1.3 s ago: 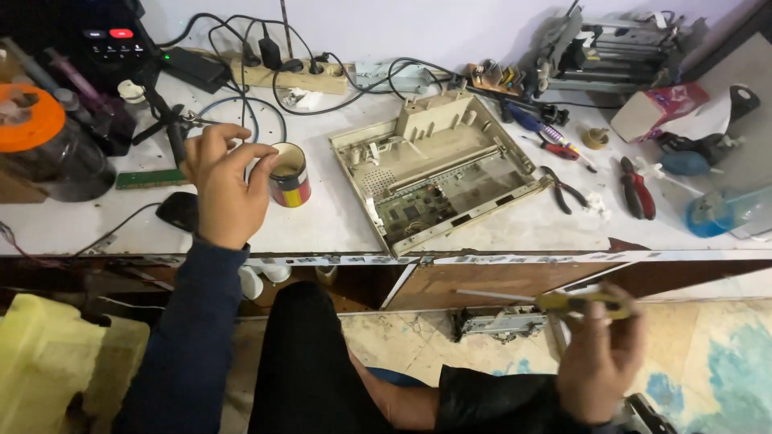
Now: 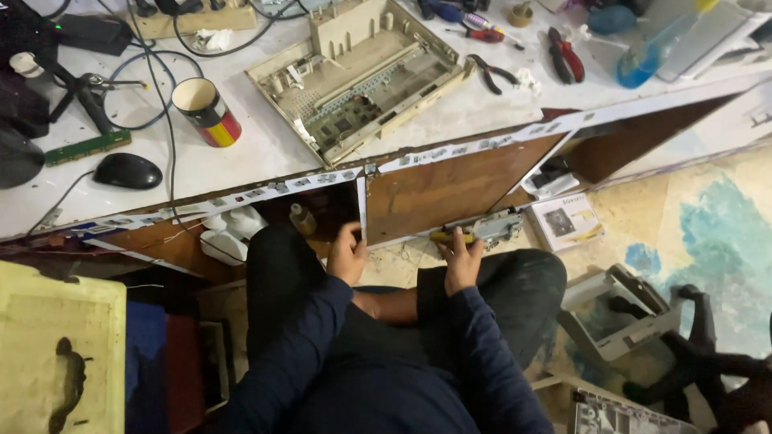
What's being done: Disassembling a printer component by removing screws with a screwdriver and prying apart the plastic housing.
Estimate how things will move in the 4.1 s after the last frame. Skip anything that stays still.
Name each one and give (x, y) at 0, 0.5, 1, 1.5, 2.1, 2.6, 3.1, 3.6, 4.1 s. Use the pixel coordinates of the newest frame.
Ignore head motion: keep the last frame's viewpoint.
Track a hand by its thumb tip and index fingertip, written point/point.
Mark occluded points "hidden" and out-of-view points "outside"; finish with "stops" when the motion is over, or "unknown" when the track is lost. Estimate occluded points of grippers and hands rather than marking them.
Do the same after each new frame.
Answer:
yellow-handled screwdriver: (446, 236) (450, 240) (446, 240) (444, 240) (443, 240) (442, 242) (459, 235) (505, 93) (444, 76)
left hand: (363, 242)/(359, 226) (342, 173)/(331, 149) (352, 174)/(338, 155) (364, 158)/(337, 155) (359, 164)/(332, 150) (348, 160)/(337, 158) (359, 167)/(339, 156) (275, 109)/(277, 107) (284, 108)/(281, 97)
right hand: (459, 227)/(463, 232) (460, 228)/(464, 233) (460, 228)/(462, 231) (457, 229)/(460, 233) (456, 229)/(460, 232) (455, 230)/(458, 233) (477, 231)/(482, 232) (505, 100)/(517, 98) (452, 68)/(467, 56)

